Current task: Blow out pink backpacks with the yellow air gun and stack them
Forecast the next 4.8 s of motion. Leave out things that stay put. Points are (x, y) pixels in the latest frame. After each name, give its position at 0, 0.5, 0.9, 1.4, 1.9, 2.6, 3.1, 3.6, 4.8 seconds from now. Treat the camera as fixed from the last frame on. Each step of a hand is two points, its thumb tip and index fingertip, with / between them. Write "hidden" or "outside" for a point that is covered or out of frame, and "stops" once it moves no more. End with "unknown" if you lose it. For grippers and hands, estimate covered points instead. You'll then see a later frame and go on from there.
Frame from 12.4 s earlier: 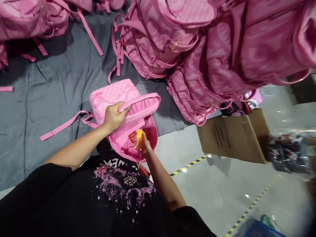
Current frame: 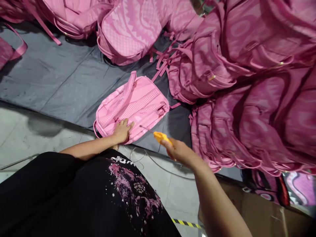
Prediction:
yellow air gun: (163, 139) (161, 130) (136, 115) (123, 155) (122, 145) (126, 140) (127, 139) (123, 146) (109, 150)
pink patterned backpack: (132, 109) (134, 110) (135, 112) (134, 109) (135, 112) (137, 110) (138, 108) stops
left hand: (131, 131)/(134, 121) (119, 113)/(117, 103) (117, 115)/(113, 107) (106, 102)/(107, 104) (106, 98)/(111, 105) (110, 99)/(114, 104) (108, 94)/(118, 105) (109, 95)/(119, 107) (113, 120)/(121, 112)
right hand: (166, 135)/(168, 143) (157, 132)/(157, 140) (134, 114)/(139, 123) (118, 158)/(122, 164) (118, 144)/(123, 148) (121, 140)/(127, 143) (121, 141)/(125, 145) (119, 148)/(121, 150) (105, 150)/(106, 154)

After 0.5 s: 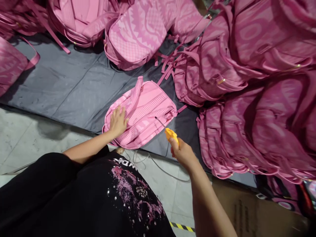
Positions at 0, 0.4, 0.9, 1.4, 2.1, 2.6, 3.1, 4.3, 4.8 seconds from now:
yellow air gun: (171, 136) (145, 121) (131, 160) (130, 149) (134, 145) (135, 144) (131, 150) (117, 155) (129, 152)
pink patterned backpack: (141, 115) (142, 116) (141, 113) (142, 116) (143, 114) (145, 112) (146, 110) (145, 110) (155, 113)
left hand: (127, 119)/(126, 108) (124, 120)/(120, 111) (115, 107)/(115, 109) (114, 103)/(119, 110) (119, 105)/(122, 110) (116, 100)/(126, 110) (117, 101)/(126, 112) (122, 125)/(129, 118) (143, 127)/(150, 125)
right hand: (168, 138)/(166, 146) (144, 120)/(148, 128) (127, 163)/(131, 169) (126, 149)/(131, 152) (129, 145)/(134, 147) (129, 146)/(133, 149) (127, 152)/(129, 154) (114, 155)/(114, 158) (123, 153)/(122, 154)

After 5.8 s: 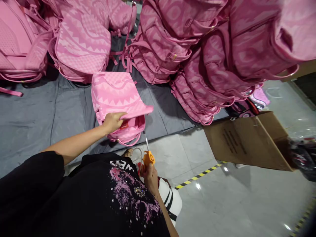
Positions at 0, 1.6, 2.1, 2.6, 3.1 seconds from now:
yellow air gun: (149, 159) (129, 126) (143, 131) (155, 135) (143, 130)
pink patterned backpack: (118, 105) (131, 106) (127, 112) (124, 112) (127, 111)
left hand: (122, 120)/(127, 116) (137, 105)/(132, 111) (138, 110)/(132, 120) (121, 106)/(120, 114) (128, 106)/(124, 115)
right hand: (151, 162)/(141, 169) (128, 129)/(130, 130) unknown

